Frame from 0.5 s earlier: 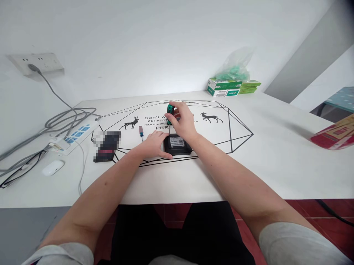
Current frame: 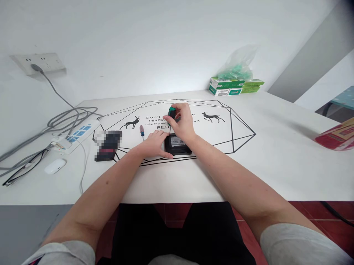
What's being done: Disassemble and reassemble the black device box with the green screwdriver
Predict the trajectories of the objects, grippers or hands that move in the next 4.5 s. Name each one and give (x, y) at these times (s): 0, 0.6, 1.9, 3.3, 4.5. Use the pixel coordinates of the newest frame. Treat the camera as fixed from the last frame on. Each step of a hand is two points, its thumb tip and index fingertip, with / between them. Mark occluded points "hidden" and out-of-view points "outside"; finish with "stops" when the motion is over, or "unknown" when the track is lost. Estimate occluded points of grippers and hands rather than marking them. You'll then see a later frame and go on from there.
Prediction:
right hand: (165, 115)/(169, 107) (168, 112)/(168, 107) (175, 110)/(169, 105) (168, 111)/(172, 107) (165, 115)/(170, 108)

